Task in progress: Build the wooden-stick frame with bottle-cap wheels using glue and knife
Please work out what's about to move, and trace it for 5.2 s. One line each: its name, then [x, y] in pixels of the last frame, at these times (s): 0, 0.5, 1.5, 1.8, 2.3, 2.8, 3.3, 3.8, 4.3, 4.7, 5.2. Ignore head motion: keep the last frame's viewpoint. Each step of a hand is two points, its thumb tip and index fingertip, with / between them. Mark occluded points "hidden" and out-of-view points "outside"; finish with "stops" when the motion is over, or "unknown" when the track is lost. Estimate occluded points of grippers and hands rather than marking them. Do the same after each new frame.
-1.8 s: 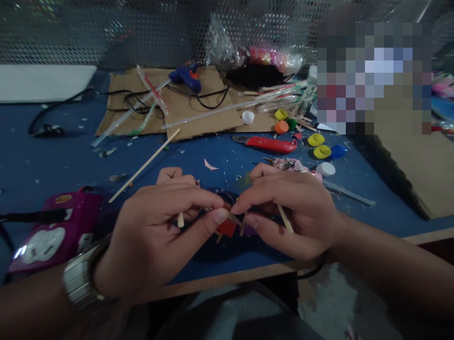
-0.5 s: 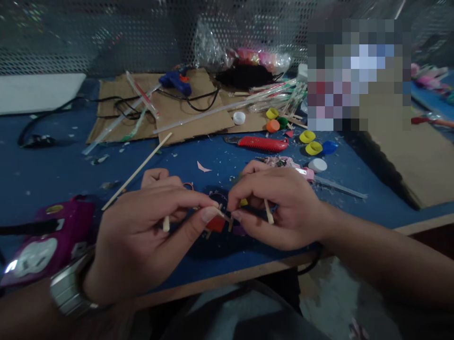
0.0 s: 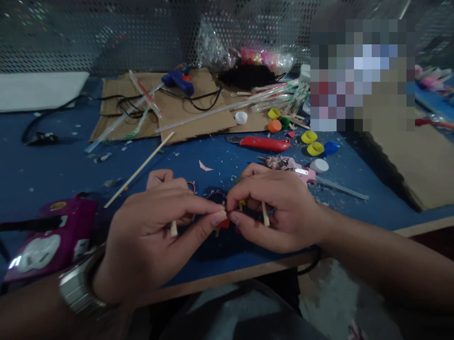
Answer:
T-shaped wooden stick frame: [225, 213] [226, 214] [226, 206] [225, 213] [218, 209] [200, 231] [206, 220] [217, 184] [222, 179] stops
orange-pink bottle-cap wheel with stick fork: [223, 223] [223, 223] [223, 223] [223, 223] [223, 223] [223, 223] [223, 223] [211, 200] [203, 196] stops
short wooden stick: [174, 229] [176, 234] [166, 228] [171, 233] [172, 227] [194, 181] [190, 180] [187, 180] [177, 180] stops
short wooden stick: [265, 214] [257, 219] [274, 202] [270, 212] [263, 209] [262, 216] [263, 206] [276, 179] [276, 179] [272, 183] [276, 181]
left hand: [216, 210]/[221, 219] [215, 212]/[222, 220] [211, 205]/[222, 207] [215, 207]/[223, 214] [217, 206]/[222, 210] [189, 185]/[216, 180] [189, 183]/[204, 189] [228, 224]/[211, 159] [218, 209]/[206, 161] stops
right hand: [233, 217]/[233, 218] [240, 219]/[240, 223] [231, 206]/[229, 203] [231, 212]/[233, 215] [224, 215]/[229, 210] [218, 228]/[225, 226] [224, 216]/[227, 216] [222, 192]/[240, 192] [224, 191]/[240, 191] [226, 194]/[235, 195] [227, 191]/[236, 190]

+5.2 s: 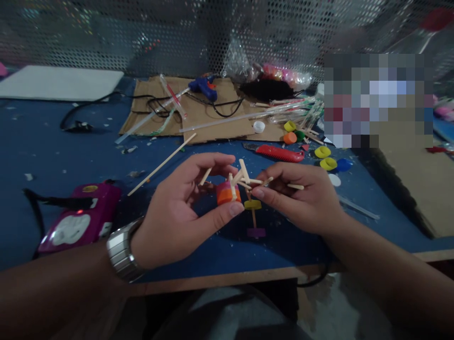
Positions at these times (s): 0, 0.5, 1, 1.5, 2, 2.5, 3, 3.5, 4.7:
T-shaped wooden stick frame: [247, 179] [249, 189] [254, 192] [254, 194] [256, 195] [254, 192] [254, 194] [256, 194] [260, 191]
short wooden stick: [206, 177] [212, 182] [213, 186] [213, 188] stops
left hand: [241, 206]/[234, 164] [244, 212]/[241, 170] [244, 214]/[241, 176] [244, 216]/[244, 181] [247, 217]/[245, 182] [242, 210]/[243, 179] [244, 212]/[245, 180] [247, 216]/[247, 182] [247, 219]/[247, 182]
right hand: [248, 191]/[254, 192] [247, 200]/[246, 191] [246, 205]/[250, 198] [246, 204]/[245, 197] [246, 207]/[246, 201] [252, 197]/[255, 178] [257, 192]/[253, 182] [246, 207]/[247, 199] [247, 206]/[251, 197]

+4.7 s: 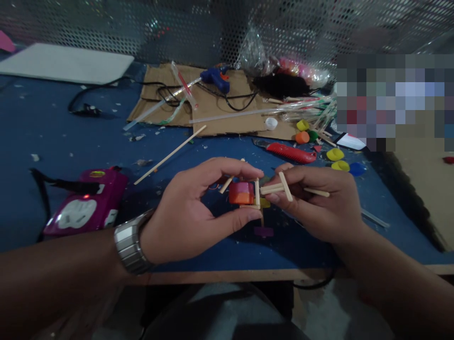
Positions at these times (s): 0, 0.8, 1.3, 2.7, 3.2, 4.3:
T-shaped wooden stick frame: [275, 188] [285, 180] [281, 175] [268, 207] [262, 211] [261, 211]
orange-pink bottle-cap wheel with stick fork: [242, 193] [240, 189] [231, 191] [237, 196] stops
short wooden stick: [317, 192] [327, 188] [324, 188] [317, 214] [311, 223] [309, 224]
left hand: [259, 216]/[263, 178] [255, 208]/[257, 170] [238, 200]/[250, 173] [251, 201]/[258, 191] [245, 203]/[256, 195] [241, 206]/[255, 197]
right hand: [260, 203]/[263, 194] [269, 190]/[270, 188] [268, 188]/[269, 188] [266, 198]/[250, 197] [266, 200]/[248, 208] [264, 202]/[253, 214]

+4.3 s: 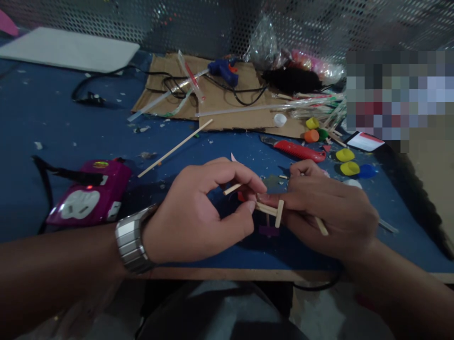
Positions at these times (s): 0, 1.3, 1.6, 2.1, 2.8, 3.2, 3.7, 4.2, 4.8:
T-shaped wooden stick frame: [270, 210] [270, 209] [267, 209] [273, 204] [290, 184] [287, 185] [276, 195] [276, 201] [268, 209]
short wooden stick: [233, 189] [234, 189] [233, 189] [233, 183] [230, 155] [232, 155] hidden hidden hidden
short wooden stick: [321, 226] [321, 226] [317, 227] [324, 219] [338, 202] [334, 202] [326, 207] [325, 210] [324, 223]
left hand: [249, 204]/[265, 195] [248, 203]/[264, 193] [247, 203]/[263, 192] [243, 193]/[263, 188] [240, 184]/[247, 154] [244, 194]/[243, 162] [253, 193]/[257, 194] [256, 195]/[258, 200] [248, 195]/[255, 203]
right hand: [271, 201]/[261, 213] [269, 201]/[260, 213] [269, 201]/[261, 213] [274, 197]/[269, 211] [281, 189]/[275, 191] [277, 192]/[273, 193] [270, 196]/[273, 204] [269, 198]/[267, 205] [273, 198]/[264, 205]

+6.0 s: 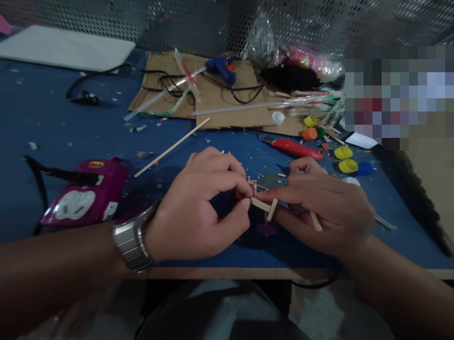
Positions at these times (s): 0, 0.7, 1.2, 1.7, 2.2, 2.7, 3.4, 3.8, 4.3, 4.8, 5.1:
T-shaped wooden stick frame: [264, 206] [266, 210] [269, 214] [274, 211] [268, 214] [269, 224] [276, 232] [295, 202] [300, 191] [302, 187] [293, 192]
short wooden stick: [315, 220] [319, 224] [323, 226] [330, 219] [323, 226] [324, 233] [327, 228] [340, 203] [343, 195] [345, 192] [338, 196]
left hand: [243, 198]/[246, 204] [245, 197]/[247, 207] [247, 198]/[250, 209] [247, 197]/[253, 210] [245, 201]/[250, 212] [244, 208]/[250, 221] [244, 202]/[250, 213] [245, 189]/[261, 196] [239, 194]/[251, 208] [264, 200]/[241, 209] [253, 189]/[262, 191]
right hand: [266, 199]/[257, 201] [268, 199]/[257, 206] [276, 198]/[257, 211] [276, 197]/[258, 204] [273, 200]/[260, 212] [275, 208]/[261, 217] [269, 226]/[264, 233] [272, 208]/[275, 201] [278, 197]/[280, 194] [281, 194]/[281, 189] [270, 202]/[275, 193]

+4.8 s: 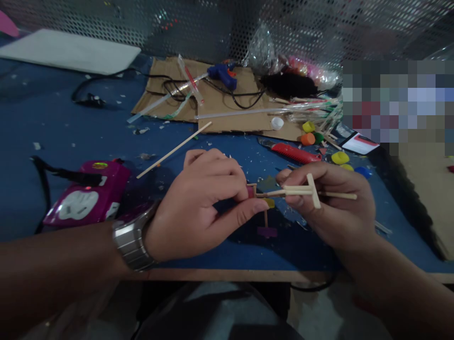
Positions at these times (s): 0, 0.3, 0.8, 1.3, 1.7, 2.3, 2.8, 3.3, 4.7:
T-shaped wooden stick frame: [301, 191] [293, 195] [277, 210] [273, 209] [263, 212] [297, 184] [299, 167] [279, 179] [272, 178]
short wooden stick: [340, 195] [334, 199] [327, 209] [328, 214] [320, 224] [345, 195] [344, 182] [328, 184] hidden
left hand: [264, 203]/[242, 211] [254, 192]/[263, 194] [265, 202]/[261, 206] [257, 200]/[253, 207] [270, 217]/[248, 220] [245, 190]/[246, 174] [257, 213]/[250, 168] [248, 201]/[254, 175] [250, 184]/[249, 192]
right hand: [281, 197]/[281, 193] [270, 205]/[275, 196] [269, 206]/[269, 207] [270, 210]/[268, 207] [267, 208]/[266, 213] [282, 188]/[284, 184] [285, 171]/[289, 169] [273, 185]/[272, 178] [300, 167]/[288, 153]

